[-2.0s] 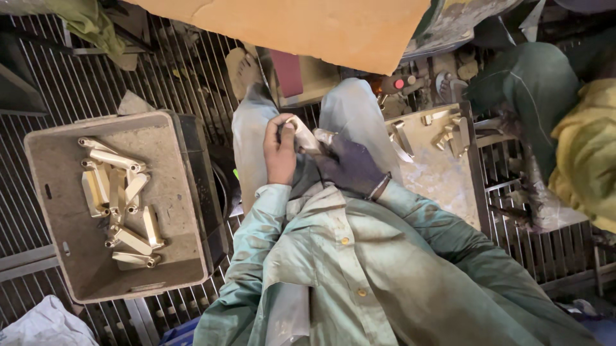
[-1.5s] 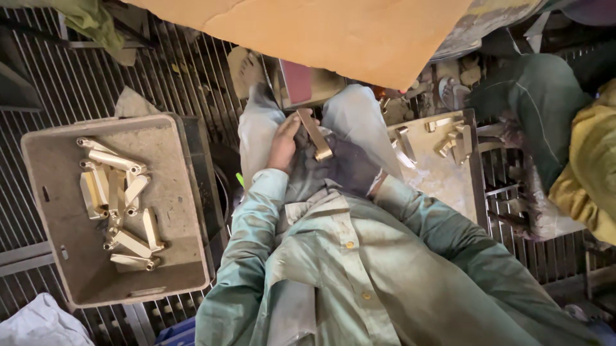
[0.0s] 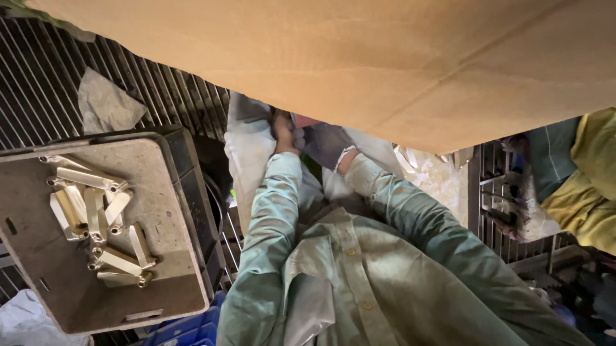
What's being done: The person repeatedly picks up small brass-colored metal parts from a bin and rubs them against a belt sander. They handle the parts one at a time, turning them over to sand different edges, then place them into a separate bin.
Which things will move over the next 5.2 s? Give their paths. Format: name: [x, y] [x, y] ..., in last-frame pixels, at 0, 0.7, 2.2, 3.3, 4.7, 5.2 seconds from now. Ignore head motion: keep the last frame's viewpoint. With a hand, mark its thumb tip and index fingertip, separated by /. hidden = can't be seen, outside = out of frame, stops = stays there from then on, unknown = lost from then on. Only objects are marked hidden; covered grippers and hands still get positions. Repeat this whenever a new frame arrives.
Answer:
brass lever handle: hidden [308, 134] [339, 183] [332, 196] [305, 124] [311, 140]
left hand: [279, 95]/[293, 92] [295, 107]/[308, 102] [316, 203]/[327, 208] [291, 176]/[293, 155] [288, 110]/[300, 105] [287, 86]/[301, 77]
right hand: [301, 141]/[302, 141] [320, 151]/[312, 148] [350, 214]/[324, 177] [342, 208]/[319, 189] [320, 129]/[308, 127] [297, 140]/[299, 128]

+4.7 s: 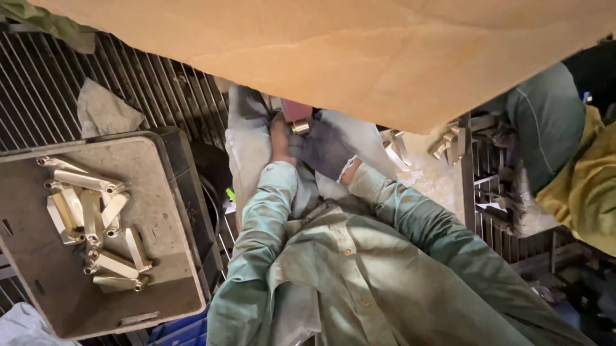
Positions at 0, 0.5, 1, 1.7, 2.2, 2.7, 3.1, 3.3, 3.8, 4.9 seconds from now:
brass lever handle: [297, 121] [303, 136] [310, 153] [331, 184] [325, 169] [312, 178] [308, 158] [302, 147] [300, 138] [300, 144]
small dark pad: hidden hidden hidden [255, 196] [302, 157] [283, 168] hidden hidden hidden hidden
left hand: [280, 109]/[292, 104] [279, 86]/[292, 77] [291, 127]/[301, 119] [262, 193]/[257, 181] [292, 175]/[303, 170] [300, 161]/[303, 148] [295, 148]/[306, 134] [290, 139]/[301, 128] [286, 127]/[300, 126] [285, 128]/[299, 120]
right hand: [312, 124]/[299, 123] [290, 137]/[291, 125] [320, 194]/[312, 180] [337, 206]/[318, 181] [322, 190]/[314, 172] [323, 207]/[308, 186] [314, 188]/[304, 173] [309, 176]/[301, 166] [306, 164]/[300, 161] [308, 173]/[302, 160]

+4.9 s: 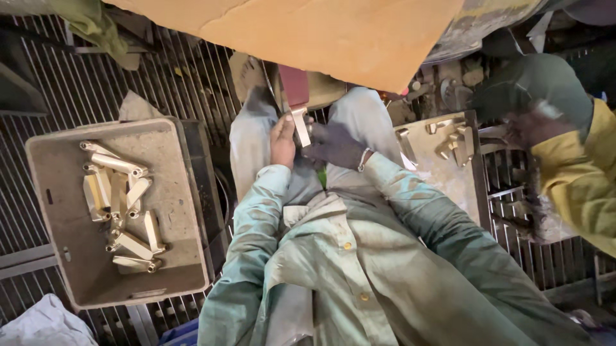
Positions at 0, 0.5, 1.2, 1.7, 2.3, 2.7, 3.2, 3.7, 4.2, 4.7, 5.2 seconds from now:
brass lever handle: [301, 128] [306, 139] [305, 139] [306, 140] [303, 124] [303, 126] [304, 124] [304, 125] [305, 129] [318, 150] [325, 131]
small dark pad: hidden [290, 144] [285, 143] [251, 157] [286, 120] [287, 121] [286, 122] [285, 122] [285, 123] [292, 128] [301, 135]
left hand: [289, 115]/[302, 110] [307, 142]/[303, 124] [304, 140]/[294, 126] [261, 170]/[244, 149] [295, 121]/[295, 111] [295, 119]/[297, 116] [295, 110]/[301, 113] [296, 110]/[302, 112] [294, 124]/[293, 114] [300, 128]/[305, 127] [296, 120]/[307, 123]
right hand: [306, 152]/[302, 141] [312, 175]/[309, 152] [312, 166]/[317, 149] [310, 166]/[307, 148] [305, 145]/[306, 130] [304, 148]/[304, 143] [305, 121]/[301, 125] [305, 139]/[302, 142] [308, 155]/[304, 138] [329, 165]/[317, 147] [324, 141]/[328, 117]

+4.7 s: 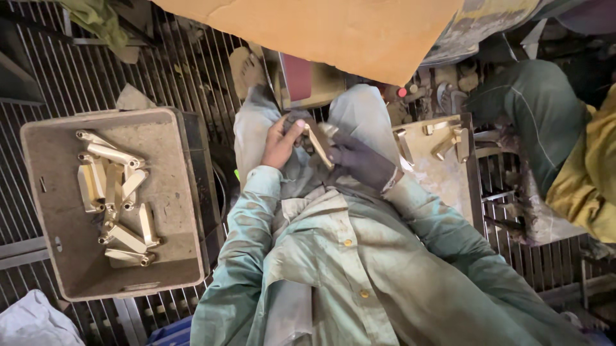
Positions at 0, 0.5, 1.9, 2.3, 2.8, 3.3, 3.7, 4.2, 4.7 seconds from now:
brass lever handle: [319, 144] [327, 123] [313, 98] [310, 100] [310, 105] [336, 138] [345, 148] [355, 144] hidden
small dark pad: [293, 122] [301, 129] [305, 120] [305, 121] [309, 121] [294, 128] [301, 135] [307, 135] [239, 163]
left hand: [301, 122]/[306, 122] [297, 114]/[308, 118] [298, 107]/[307, 107] [298, 110]/[305, 111] [300, 113]/[307, 115] [291, 130]/[302, 122] [298, 141]/[307, 134] [304, 139]/[314, 133] [245, 158]/[238, 146]
right hand: [331, 156]/[318, 140] [325, 134]/[330, 110] [317, 85]/[316, 81] [323, 68]/[321, 60] [316, 100]/[308, 91] [339, 147]/[340, 129] [345, 159]/[345, 137] [358, 155]/[358, 136] [414, 150]/[417, 151]

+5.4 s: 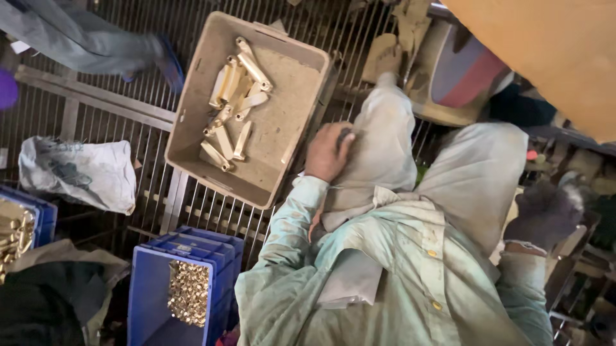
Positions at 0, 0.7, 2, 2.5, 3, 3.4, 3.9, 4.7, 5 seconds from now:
brass lever handle: [243, 139] [243, 131] [420, 129] [427, 150] [433, 144] [439, 133] [441, 126] [437, 119] [436, 119]
left hand: [351, 136]/[349, 127] [238, 138]/[236, 135] [424, 149]/[420, 142] [415, 120]/[431, 119] [424, 122]/[437, 118] [426, 116]/[437, 117] [425, 110]/[435, 114] [424, 106]/[435, 109] [427, 99]/[431, 102]
right hand: [567, 192]/[551, 199] [471, 150]/[476, 139] [429, 168]/[443, 150] [443, 181]/[439, 165] [440, 173]/[446, 155] [453, 149]/[454, 139] [452, 131]/[455, 124] [449, 113]/[452, 109] [443, 111]/[442, 113]

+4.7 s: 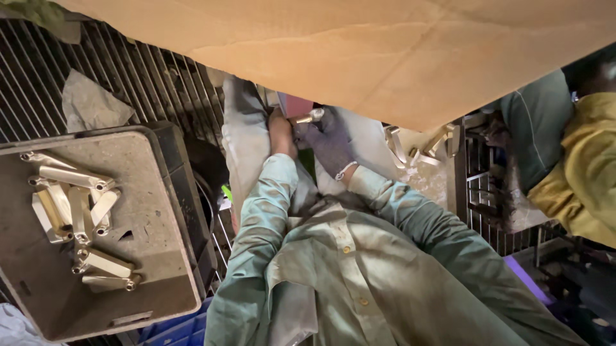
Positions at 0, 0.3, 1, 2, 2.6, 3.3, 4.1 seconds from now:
brass lever handle: [299, 116] [299, 117] [299, 117] [310, 176] [317, 174] [307, 151] [298, 128]
left hand: [281, 105]/[293, 102] [281, 93]/[287, 92] [288, 95]/[288, 91] [281, 160]/[290, 145] [298, 154]/[299, 150] [285, 127]/[297, 120] [282, 113]/[292, 110]
right hand: [302, 123]/[303, 114] [297, 120]/[298, 119] [301, 127]/[305, 120] [337, 201]/[332, 176] [332, 202]/[329, 168] [325, 179]/[305, 175] [320, 137]/[304, 132]

